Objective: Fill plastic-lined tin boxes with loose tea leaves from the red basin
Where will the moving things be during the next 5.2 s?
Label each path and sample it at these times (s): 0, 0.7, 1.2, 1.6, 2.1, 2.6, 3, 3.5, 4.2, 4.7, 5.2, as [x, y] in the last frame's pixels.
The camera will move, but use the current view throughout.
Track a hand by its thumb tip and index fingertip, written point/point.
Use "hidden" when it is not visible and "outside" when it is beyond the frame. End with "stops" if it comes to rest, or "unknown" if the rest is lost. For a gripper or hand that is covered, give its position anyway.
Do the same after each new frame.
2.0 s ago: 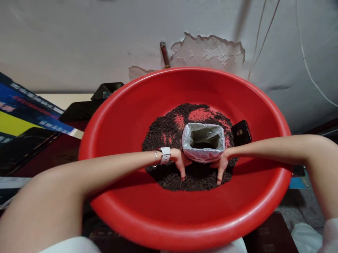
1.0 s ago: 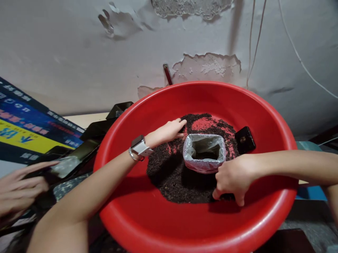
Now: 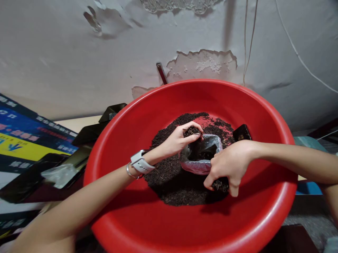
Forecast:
plastic-lined red tin box: [201, 154] [201, 154] [201, 154] [201, 154] [201, 154] [201, 154] [201, 154] [200, 148] stops
handful of loose tea leaves: [221, 184] [220, 182] [221, 186] [222, 185] [220, 171] [212, 183] [204, 170] [200, 125] [206, 113] [205, 115] [202, 124]
left hand: [202, 136]/[202, 134] [202, 138]/[207, 135] [204, 144]/[208, 140] [196, 140]/[202, 138] [195, 133]/[198, 131] [204, 143]/[209, 134] [191, 130]/[192, 121] [191, 130]/[195, 136] stops
right hand: [234, 200]/[215, 196] [232, 197]/[214, 193] [233, 197]/[213, 192] [236, 195]/[217, 193] [232, 177]/[219, 181] [224, 196]/[208, 194] [209, 188]/[198, 183] [189, 131]/[194, 125] [194, 119]/[198, 113] [193, 121]/[198, 117] [191, 127]/[194, 130]

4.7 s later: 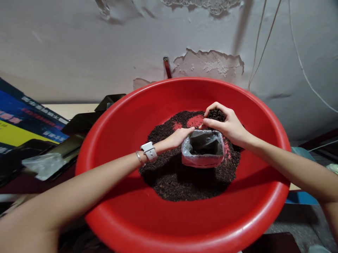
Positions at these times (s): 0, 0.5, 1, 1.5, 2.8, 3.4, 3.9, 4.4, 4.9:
plastic-lined red tin box: [203, 148] [203, 150] [198, 143] [179, 134] [191, 139] [191, 139] [195, 150] [196, 150] [198, 142]
handful of loose tea leaves: [216, 116] [210, 125] hidden hidden hidden [202, 178] [201, 131] [198, 134] [201, 164]
left hand: [195, 129]/[198, 136] [197, 129]/[199, 138] [187, 131]/[187, 132] [167, 123]/[164, 122] [181, 127]/[182, 128] [183, 127]/[184, 128] [191, 132]/[190, 134] [190, 131]/[189, 134] [192, 131]/[193, 133]
right hand: [204, 121]/[208, 117] [199, 127]/[201, 131] [203, 117]/[197, 120] [204, 117]/[202, 119] unknown

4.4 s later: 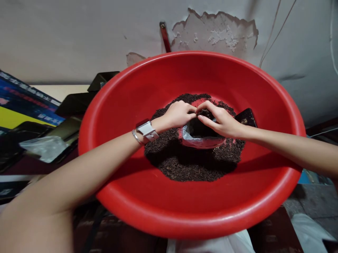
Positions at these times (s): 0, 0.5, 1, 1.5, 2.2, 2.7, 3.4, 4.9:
plastic-lined red tin box: [203, 134] [205, 125] [205, 128] [206, 128] [206, 123] [203, 132] [206, 126] [208, 127]
handful of loose tea leaves: [206, 117] [207, 148] [208, 168] [205, 160] [200, 140] [206, 111] hidden [193, 174]
right hand: [199, 118]/[198, 115] [193, 161]/[184, 156] [209, 185]/[196, 163] unknown

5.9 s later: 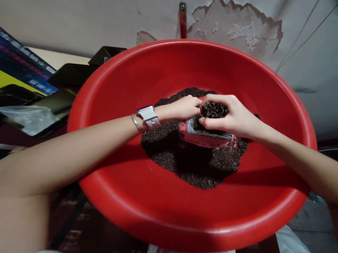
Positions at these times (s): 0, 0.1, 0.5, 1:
plastic-lined red tin box: [208, 134] [208, 133] [208, 131] [218, 116]
handful of loose tea leaves: [214, 110] [214, 106] [217, 104] hidden
right hand: [202, 119]/[199, 115] [203, 115]/[200, 109] [206, 107]/[205, 104] [190, 135]/[187, 138]

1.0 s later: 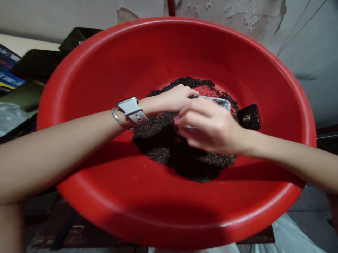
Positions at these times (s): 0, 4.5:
plastic-lined red tin box: [214, 108] [205, 120]

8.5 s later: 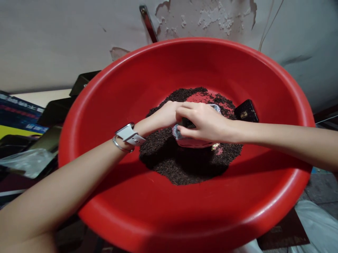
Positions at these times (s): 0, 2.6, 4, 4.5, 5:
plastic-lined red tin box: [196, 135] [203, 121] [198, 112] [197, 117] [196, 122]
handful of loose tea leaves: [185, 122] hidden [185, 136] [185, 115] hidden
left hand: [186, 115]/[187, 118] [189, 108]/[192, 110] [188, 110]/[189, 113] unknown

